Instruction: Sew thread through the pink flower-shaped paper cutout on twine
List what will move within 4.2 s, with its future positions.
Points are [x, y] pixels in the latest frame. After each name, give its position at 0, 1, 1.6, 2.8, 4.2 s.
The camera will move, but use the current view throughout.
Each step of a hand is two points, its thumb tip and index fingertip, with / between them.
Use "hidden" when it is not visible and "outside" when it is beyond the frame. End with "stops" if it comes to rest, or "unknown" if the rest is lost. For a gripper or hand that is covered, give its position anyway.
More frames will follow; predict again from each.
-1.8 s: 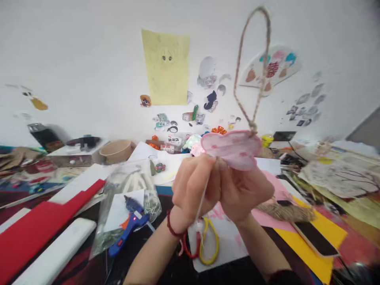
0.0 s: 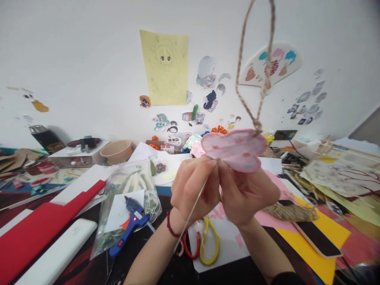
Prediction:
pink flower-shaped paper cutout on twine: [235, 148] [240, 155] [237, 138] [234, 135] [241, 138]
long thin metal needle: [192, 210] [193, 189] hidden hidden hidden
left hand: [211, 166]/[224, 166] [214, 169]/[220, 161] [224, 162]/[229, 164] [225, 159]/[231, 161] [221, 156]/[226, 154]
right hand: [215, 164]/[216, 168] [220, 169]/[220, 163] [239, 154]/[233, 155] [234, 150]/[232, 154] [230, 146]/[233, 143]

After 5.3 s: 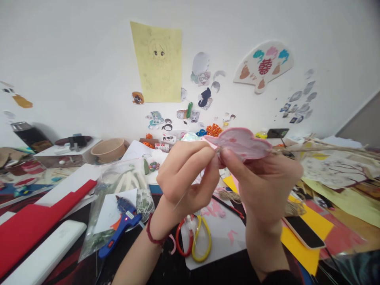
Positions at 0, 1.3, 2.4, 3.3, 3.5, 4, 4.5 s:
pink flower-shaped paper cutout on twine: [240, 144] [225, 147] [224, 147] [231, 140] [230, 142] [236, 144] [233, 149]
long thin metal needle: [185, 194] [185, 189] [196, 198] [185, 188] [187, 191] [189, 192] hidden
left hand: [212, 155]/[223, 159] [202, 155]/[213, 161] [207, 157]/[216, 160] [201, 153]/[214, 162] [202, 154]/[214, 163] [206, 154]/[215, 163] [205, 155]/[215, 163]
right hand: [220, 152]/[222, 152] [213, 152]/[213, 148] [214, 150]/[213, 145] [218, 148]/[220, 147] [215, 149]/[219, 156] [219, 149]/[222, 159] [219, 150]/[216, 149]

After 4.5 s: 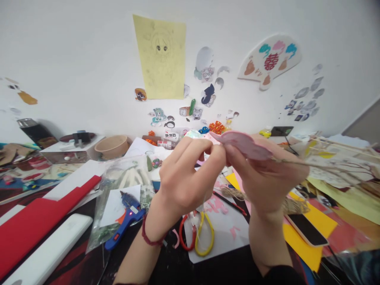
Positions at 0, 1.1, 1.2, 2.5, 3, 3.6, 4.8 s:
pink flower-shaped paper cutout on twine: [241, 144] [238, 141] [238, 142] [235, 144] [233, 148] [242, 141] [241, 146]
right hand: [226, 146]/[224, 144] [221, 146]/[222, 155] [220, 148]/[220, 148] [220, 150]/[219, 147] [219, 150]/[216, 145] [226, 146]/[227, 156] [226, 149]/[221, 148]

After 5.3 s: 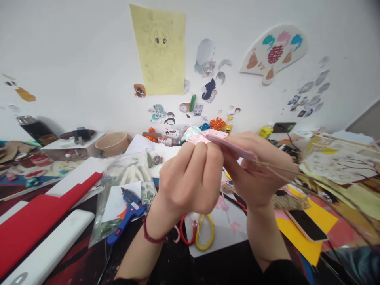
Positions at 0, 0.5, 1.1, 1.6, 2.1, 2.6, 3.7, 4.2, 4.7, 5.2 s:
pink flower-shaped paper cutout on twine: [232, 148] [249, 140] [259, 140] [238, 131] [225, 138] [222, 136] [231, 179] [229, 183] [233, 180] [233, 170]
long thin metal needle: [176, 179] [143, 161] [199, 167] hidden hidden hidden hidden hidden [209, 189] hidden
left hand: [211, 153]/[218, 151] [189, 145]/[201, 156] [200, 147]/[210, 146] [182, 147]/[201, 153] [217, 147]/[218, 134] [216, 145]/[214, 143] [228, 170]/[225, 173] [227, 175]/[227, 178] [225, 174]/[228, 180] [203, 151]/[202, 152]
right hand: [219, 149]/[214, 145] [244, 139]/[233, 153] [246, 150]/[248, 155] [231, 133]/[234, 145] [219, 134]/[215, 149] [219, 139]/[223, 162] [236, 170]/[229, 154] [229, 175]/[231, 174] [233, 176]/[231, 177] unknown

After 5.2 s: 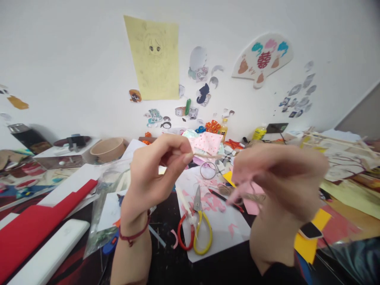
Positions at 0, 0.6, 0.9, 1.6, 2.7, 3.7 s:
pink flower-shaped paper cutout on twine: [222, 173] [223, 164] [228, 154] [216, 144] [218, 144] [268, 125]
long thin metal needle: hidden hidden hidden [193, 166] [184, 162] hidden
left hand: [195, 156]/[193, 157] [201, 152]/[199, 152] [197, 149]/[197, 150] [201, 142]/[198, 144] [204, 148]/[201, 151] [204, 146]/[199, 148]

